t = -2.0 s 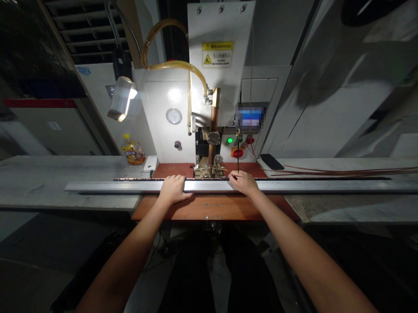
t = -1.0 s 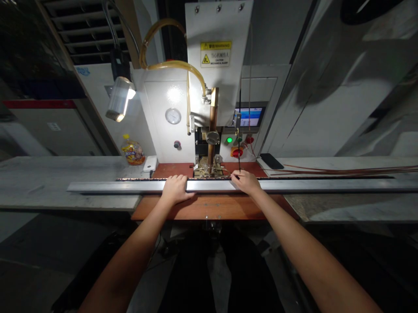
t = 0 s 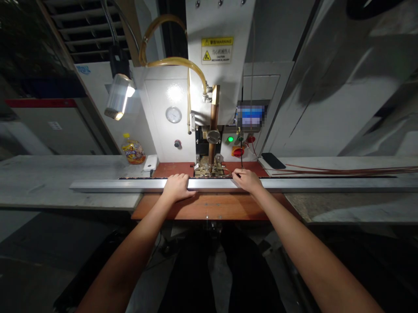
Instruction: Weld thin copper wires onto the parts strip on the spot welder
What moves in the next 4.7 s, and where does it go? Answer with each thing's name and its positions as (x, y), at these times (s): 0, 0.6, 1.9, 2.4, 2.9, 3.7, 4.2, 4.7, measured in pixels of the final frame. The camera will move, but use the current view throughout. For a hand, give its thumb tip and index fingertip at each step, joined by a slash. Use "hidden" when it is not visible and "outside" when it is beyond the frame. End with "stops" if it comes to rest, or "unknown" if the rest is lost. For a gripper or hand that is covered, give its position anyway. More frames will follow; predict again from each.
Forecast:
thin copper wire: (237, 175) (235, 173) (234, 171) (232, 170) (225, 170) stops
left hand: (197, 192)/(188, 182) (198, 190)/(188, 182) (198, 189)/(187, 181) (198, 189)/(187, 181) (198, 189)/(187, 181) (189, 189)/(191, 173) (180, 196)/(179, 176) (181, 191)/(178, 181)
right hand: (234, 174)/(233, 178) (233, 172)/(232, 176) (232, 172)/(231, 174) (230, 169)/(228, 174) (223, 170)/(222, 174) stops

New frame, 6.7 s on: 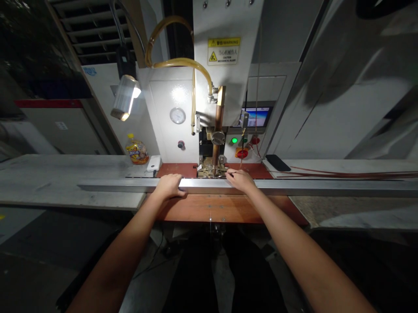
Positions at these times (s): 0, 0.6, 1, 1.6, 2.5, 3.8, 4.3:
thin copper wire: (230, 174) (231, 175) (231, 176) (232, 177) (234, 176) (237, 177) (238, 178)
right hand: (227, 173)/(227, 176) (228, 175)/(228, 178) (228, 176)/(229, 178) (230, 176)/(229, 178) (231, 176)/(231, 178) (234, 176)/(234, 180) (236, 176)/(236, 180)

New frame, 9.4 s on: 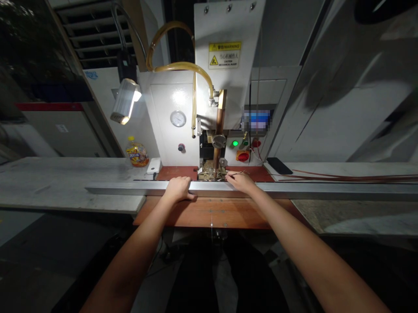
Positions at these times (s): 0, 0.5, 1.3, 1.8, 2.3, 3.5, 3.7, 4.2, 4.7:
left hand: (194, 197)/(189, 186) (195, 198)/(193, 181) (185, 195)/(182, 182) stops

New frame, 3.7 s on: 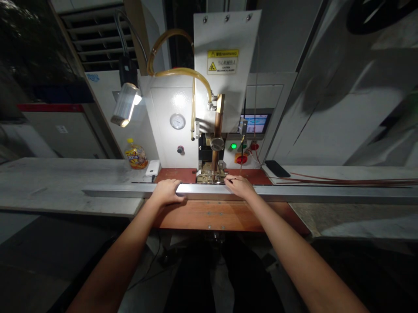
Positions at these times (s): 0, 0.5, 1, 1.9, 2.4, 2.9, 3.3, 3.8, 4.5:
thin copper wire: (229, 180) (229, 180) (229, 181) (231, 183) (232, 183) (233, 183) (234, 183) (236, 184) (238, 183)
right hand: (226, 180)/(225, 183) (226, 180)/(226, 183) (227, 181)/(226, 183) (228, 182)/(228, 185) (229, 182)/(229, 186) (231, 183)/(230, 186) (232, 183)/(231, 186) (233, 183)/(233, 186) (236, 183)/(236, 187)

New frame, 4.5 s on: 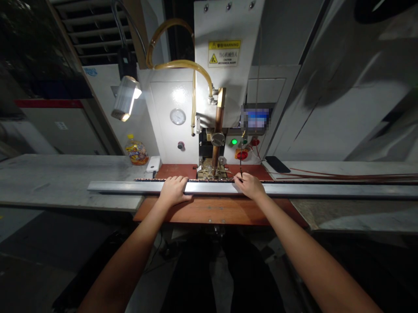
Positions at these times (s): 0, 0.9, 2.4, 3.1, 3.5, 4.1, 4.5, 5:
thin copper wire: (238, 178) (241, 179) (238, 175) (234, 171) (230, 173) stops
right hand: (236, 178)/(236, 182) (238, 178)/(238, 182) (236, 175)/(235, 178) (232, 171)/(230, 176) (227, 173)/(225, 177) stops

